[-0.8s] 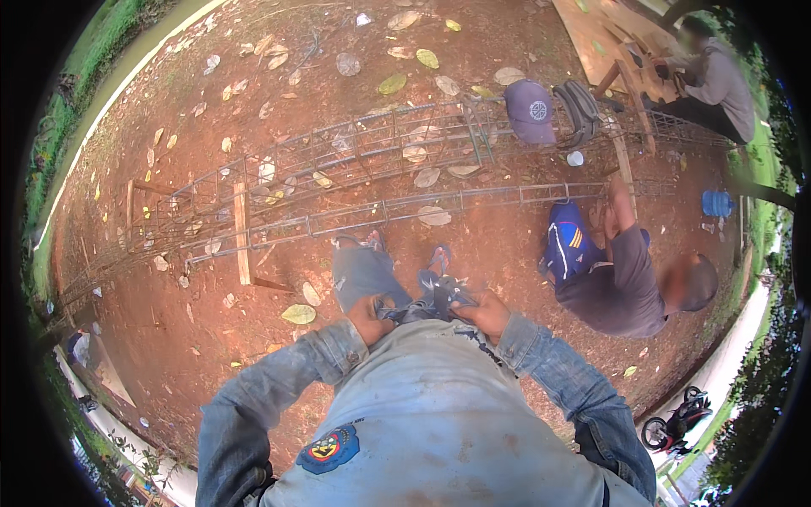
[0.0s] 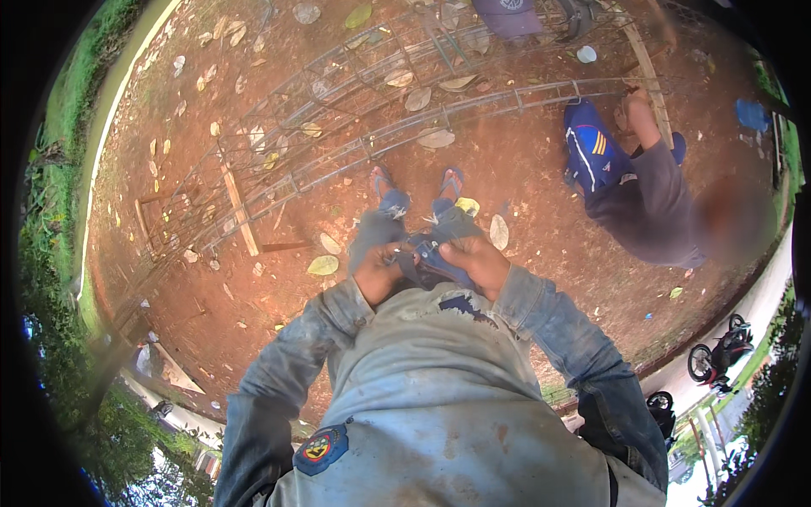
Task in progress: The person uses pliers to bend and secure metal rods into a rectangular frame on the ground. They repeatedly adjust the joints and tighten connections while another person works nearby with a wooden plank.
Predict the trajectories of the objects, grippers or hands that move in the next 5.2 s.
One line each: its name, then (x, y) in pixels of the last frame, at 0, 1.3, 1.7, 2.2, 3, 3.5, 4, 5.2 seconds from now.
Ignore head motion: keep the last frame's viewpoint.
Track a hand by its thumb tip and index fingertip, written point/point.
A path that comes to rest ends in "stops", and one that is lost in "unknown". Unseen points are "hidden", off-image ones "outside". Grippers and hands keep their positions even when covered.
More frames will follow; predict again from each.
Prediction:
left hand: (417, 260)/(425, 258) (437, 279)/(432, 267) (423, 293)/(416, 290) (426, 304)/(416, 304) (364, 303)/(365, 293) (363, 328)/(363, 318) (365, 294)/(366, 291) (493, 216)/(497, 226)
right hand: (442, 244)/(429, 253) (451, 281)/(449, 276) (453, 313)/(450, 308) (467, 266)/(461, 267) (405, 283)/(405, 287) (387, 300)/(387, 303) (561, 238)/(585, 216) (507, 229)/(504, 229)

